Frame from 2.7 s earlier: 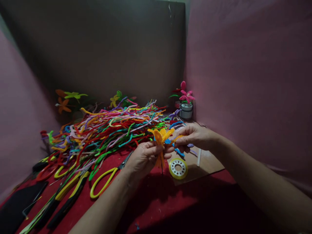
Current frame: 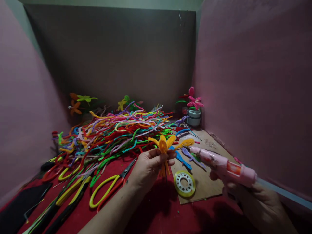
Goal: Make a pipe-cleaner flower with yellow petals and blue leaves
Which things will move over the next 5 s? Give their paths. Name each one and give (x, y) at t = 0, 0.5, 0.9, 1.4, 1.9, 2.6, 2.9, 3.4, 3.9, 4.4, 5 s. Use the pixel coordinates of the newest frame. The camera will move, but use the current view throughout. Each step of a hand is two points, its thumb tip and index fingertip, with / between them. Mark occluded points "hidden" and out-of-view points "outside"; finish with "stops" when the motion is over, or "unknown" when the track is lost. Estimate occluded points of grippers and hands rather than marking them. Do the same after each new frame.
yellow pipe-cleaner flower: (163, 144) (164, 146) (164, 146) (165, 146) (154, 140) (156, 142) (164, 148) (166, 147) (170, 150) (170, 150) (173, 156)
yellow pipe-cleaner petal: (185, 144) (186, 146) (186, 146) (186, 147) (175, 132) (177, 135) (190, 143) (194, 146) (184, 150) (181, 150) hidden
pink hot glue gun: (222, 166) (221, 168) (222, 168) (222, 169) (225, 174) (213, 149) (221, 153) stops
left hand: (170, 156)/(170, 152) (171, 157)/(171, 151) (170, 156)/(172, 152) (171, 156)/(172, 151) (159, 148)/(160, 145) (161, 151)/(160, 147) (169, 158)/(170, 155) (172, 160)/(174, 158) (173, 164)/(173, 164) (173, 163)/(170, 169) (175, 167)/(173, 171)
right hand: (226, 185)/(211, 169) (221, 184)/(209, 174) (221, 183)/(208, 169) (223, 184)/(216, 174) (229, 183)/(218, 164) (218, 152)/(213, 147) (187, 157)/(183, 154) (184, 160)/(182, 163) (178, 161)/(174, 166) (176, 161)/(172, 167) (172, 167)/(171, 160)

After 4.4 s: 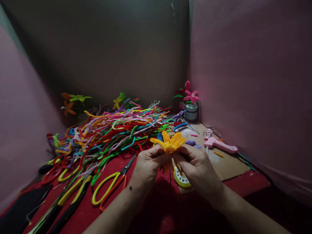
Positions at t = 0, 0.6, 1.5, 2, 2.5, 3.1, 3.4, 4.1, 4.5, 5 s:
yellow pipe-cleaner flower: (168, 144) (171, 149) (170, 152) (168, 142) (167, 136) (164, 135) (164, 135) (167, 133) (168, 139) (170, 138)
left hand: (172, 156)/(169, 162) (173, 160)/(171, 164) (172, 166)/(176, 158) (172, 157)/(172, 170) (167, 149)/(167, 151) (156, 148)/(166, 148) (160, 144)/(159, 136) (157, 140)/(162, 130) (153, 138)/(155, 139) (149, 137)/(151, 133)
right hand: (174, 154)/(171, 160) (171, 159)/(170, 153) (172, 164)/(167, 155) (168, 153)/(165, 153) (164, 145)/(162, 145) (163, 144)/(161, 149) (162, 142)/(164, 151) (165, 142)/(165, 149) (166, 145)/(164, 153) (168, 145)/(167, 152)

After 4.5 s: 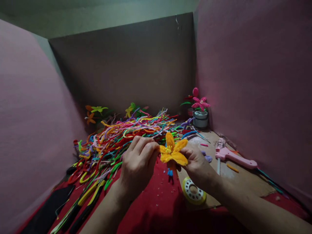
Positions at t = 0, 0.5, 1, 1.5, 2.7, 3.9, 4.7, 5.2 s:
yellow pipe-cleaner flower: (172, 151) (174, 151) (182, 136) (184, 138) (180, 154) (182, 156) (159, 139) (158, 145)
yellow tape roll with white core: (194, 190) (194, 190) (194, 190) (194, 190) (194, 190) (194, 190) (195, 190) (187, 170)
left hand: (157, 150)/(159, 151) (153, 149)/(155, 146) (177, 174)/(176, 184) (177, 174)/(178, 180) (163, 163)/(168, 156) (176, 164)/(179, 170) (162, 149)/(160, 151) (161, 153)/(162, 158)
right hand: (169, 158)/(168, 165) (171, 158)/(171, 165) (181, 142)/(180, 142) (184, 144)/(180, 144) (173, 166)/(171, 168) (175, 163)/(169, 163) (196, 197)/(185, 181) (185, 175)/(178, 155)

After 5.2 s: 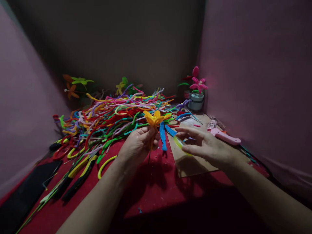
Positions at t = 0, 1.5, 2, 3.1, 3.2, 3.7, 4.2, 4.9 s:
yellow pipe-cleaner flower: (155, 120) (153, 120) (155, 121) (166, 126) (167, 126) (168, 127) (167, 127) (166, 127)
yellow tape roll with white core: (181, 144) (169, 146) (173, 145) (172, 142) (172, 143) (173, 143) hidden hidden
left hand: (157, 127)/(158, 133) (156, 128)/(158, 128) (159, 128)/(160, 131) (167, 134)/(166, 139) (167, 135)/(165, 141) (166, 134)/(163, 143) (164, 133)/(162, 143) (164, 132)/(162, 140)
right hand: (182, 147)/(174, 130) (166, 136)/(163, 132) (167, 139)/(167, 138) (165, 131)/(166, 133) (165, 132)/(165, 134) (167, 133)/(164, 131) (167, 137)/(162, 134) (168, 138)/(163, 134)

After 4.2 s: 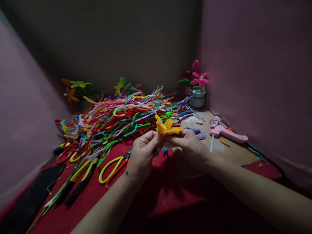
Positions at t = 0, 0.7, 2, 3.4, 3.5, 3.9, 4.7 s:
yellow pipe-cleaner flower: (165, 128) (164, 128) (169, 128) (166, 128) (167, 130) (164, 124) (159, 116)
yellow tape roll with white core: hidden hidden (179, 150) (178, 151) (180, 153) (175, 148) (167, 142)
left hand: (162, 134)/(161, 145) (162, 133)/(161, 142) (166, 140)/(164, 139) (165, 138)/(164, 145) (166, 139)/(164, 148) (164, 133)/(164, 142) (161, 129)/(159, 133)
right hand: (165, 139)/(161, 136) (167, 139)/(162, 135) (170, 133)/(164, 132) (169, 140)/(166, 135) (169, 142)/(166, 137) (165, 136)/(163, 132) (159, 126)/(158, 128)

